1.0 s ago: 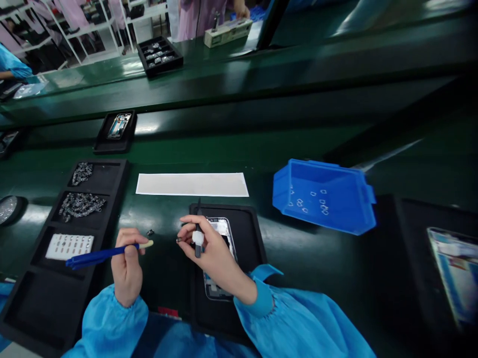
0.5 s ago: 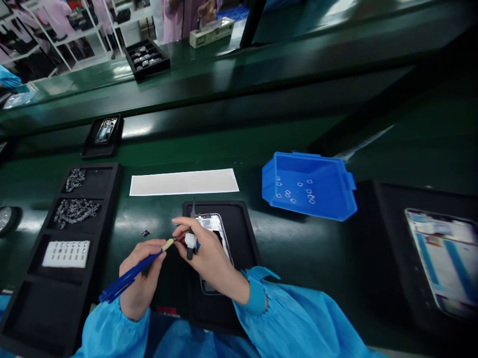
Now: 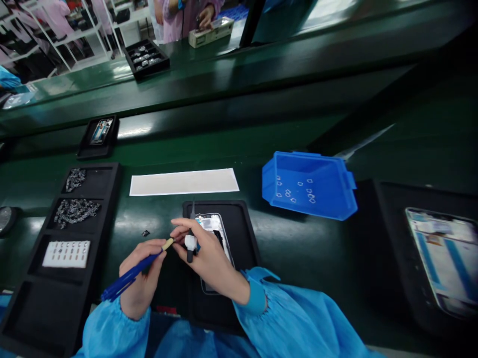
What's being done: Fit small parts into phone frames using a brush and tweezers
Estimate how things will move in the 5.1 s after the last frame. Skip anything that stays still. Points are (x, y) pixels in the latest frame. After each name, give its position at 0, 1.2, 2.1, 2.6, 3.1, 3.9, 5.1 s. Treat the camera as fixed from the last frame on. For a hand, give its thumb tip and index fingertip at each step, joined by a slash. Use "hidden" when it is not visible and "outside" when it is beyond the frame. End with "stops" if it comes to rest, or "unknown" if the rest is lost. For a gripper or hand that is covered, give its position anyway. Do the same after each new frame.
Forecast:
blue brush pen with cream tip: (138, 268) (133, 239) (137, 237) (134, 233) (144, 226) (192, 203) (199, 205)
black tweezers with white wrap: (191, 239) (195, 239) (191, 243) (199, 245) (324, 186) (243, 220) (238, 219)
left hand: (161, 251)/(162, 252) (144, 240)/(136, 231) (147, 239)/(140, 231) (144, 235)/(137, 229) (157, 227)/(148, 222) (206, 211)/(206, 203) (212, 212)/(214, 203)
right hand: (177, 244)/(169, 224) (176, 244)/(172, 224) (178, 251)/(171, 227) (184, 251)/(179, 226) (321, 187)/(321, 164) (237, 219)/(227, 205) (240, 221)/(223, 205)

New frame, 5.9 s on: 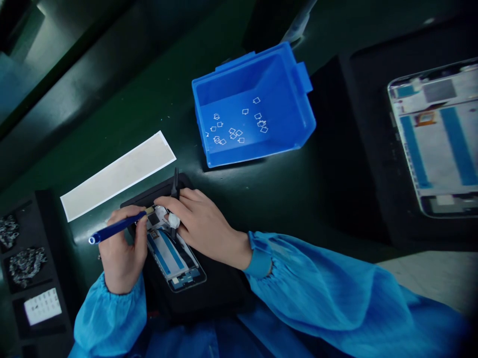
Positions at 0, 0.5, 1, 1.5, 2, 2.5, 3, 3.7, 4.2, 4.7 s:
blue brush pen with cream tip: (121, 226) (122, 227) (122, 226) (120, 228) (108, 230) (112, 228) (116, 231) (104, 220) (104, 217) (93, 239)
black tweezers with white wrap: (175, 211) (175, 211) (175, 211) (174, 211) (173, 211) (173, 211) (173, 211) (173, 212) (180, 216) (183, 216)
left hand: (144, 217)/(141, 211) (145, 217)/(143, 212) (145, 218)/(143, 212) (145, 219)/(140, 213) (140, 220)/(131, 216) (142, 218)/(136, 214) (146, 219)/(138, 213) (136, 214)/(123, 211) (126, 215)/(112, 212) (123, 233)/(109, 231)
right hand: (178, 211)/(155, 200) (178, 211)/(154, 200) (177, 211)/(154, 200) (176, 210)/(155, 199) (175, 209)/(153, 199) (173, 208)/(153, 199) (173, 209)/(154, 199) (173, 209)/(153, 200) (165, 216)/(152, 209) (159, 232)/(153, 215)

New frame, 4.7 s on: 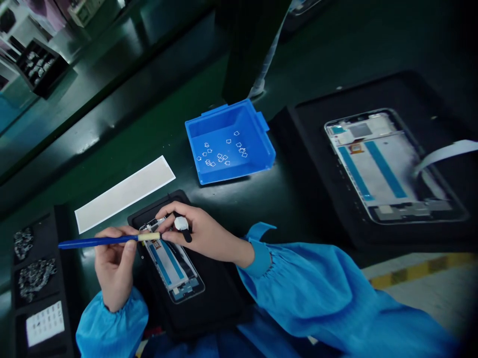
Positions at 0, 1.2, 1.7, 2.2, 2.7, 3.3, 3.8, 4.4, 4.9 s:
blue brush pen with cream tip: (109, 241) (121, 233) (121, 232) (126, 234) (128, 241) (120, 238) (120, 243) (126, 241) (129, 242)
left hand: (132, 237)/(121, 235) (146, 226)/(139, 223) (146, 225)/(140, 222) (151, 225)/(145, 223) (152, 226)/(145, 227) (148, 225)/(138, 226) (150, 226)/(141, 229) (151, 226)/(147, 226) (153, 227)/(148, 225)
right hand: (162, 237)/(158, 222) (176, 218)/(157, 210) stops

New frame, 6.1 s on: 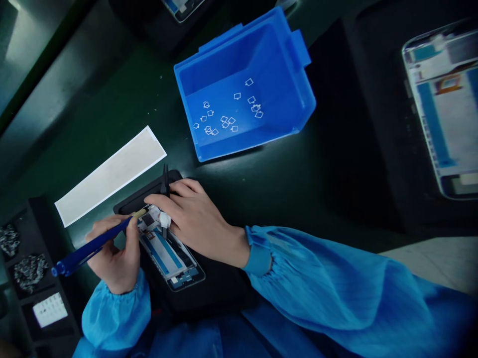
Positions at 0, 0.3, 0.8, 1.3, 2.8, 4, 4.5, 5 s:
blue brush pen with cream tip: (98, 243) (101, 239) (104, 239) (109, 242) (89, 241) (102, 236) (140, 216) (135, 216)
left hand: (136, 219)/(124, 221) (137, 217)/(128, 220) (138, 217)/(129, 219) (141, 219)/(132, 219) (107, 233)/(103, 232) (116, 235)/(116, 231) (134, 224)/(138, 212) (133, 220)/(134, 209)
right hand: (166, 207)/(145, 199) (165, 206)/(145, 198) (166, 207)/(145, 198) (167, 207)/(145, 199) (146, 219)/(143, 216) (144, 216)/(150, 215) (146, 214)/(148, 214) (144, 223)/(149, 221)

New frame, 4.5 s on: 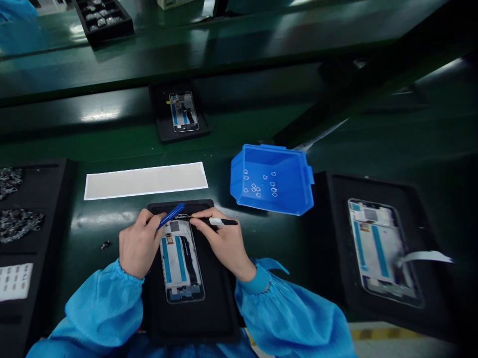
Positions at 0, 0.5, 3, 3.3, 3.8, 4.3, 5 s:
blue brush pen with cream tip: (167, 218) (163, 215) (123, 237) (137, 211) (155, 214) (149, 206) (148, 213)
black tweezers with white wrap: (214, 221) (212, 227) (422, 356) (217, 225) (210, 221) (210, 223) (200, 226)
left hand: (162, 222)/(163, 214) (162, 218)/(163, 210) (152, 224)/(153, 226) (162, 213)/(151, 205) (173, 214)/(174, 209) (171, 211)/(165, 205) (164, 209)/(164, 213)
right hand: (191, 218)/(190, 219) (189, 224)/(190, 224) (313, 275)/(325, 257) (215, 225)/(200, 209) (214, 224)/(196, 204) (210, 223)/(194, 206) (199, 225)/(186, 211)

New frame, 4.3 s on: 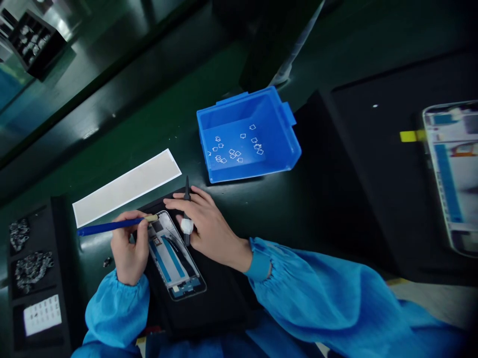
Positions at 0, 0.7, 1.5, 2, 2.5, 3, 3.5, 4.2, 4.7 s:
blue brush pen with cream tip: (117, 225) (110, 236) (157, 222) (153, 218) (150, 221) (155, 223) (161, 224) (149, 222) (150, 222)
left hand: (143, 220)/(136, 216) (128, 225)/(130, 228) (152, 220)/(157, 217) (152, 217)/(155, 216) (155, 220)/(156, 214) (151, 220)/(156, 214) (155, 219)/(157, 213) (150, 221)/(154, 211) (152, 220)/(153, 218)
right hand: (189, 217)/(162, 207) (182, 222)/(160, 213) (183, 221)/(162, 215) (181, 221)/(161, 212) stops

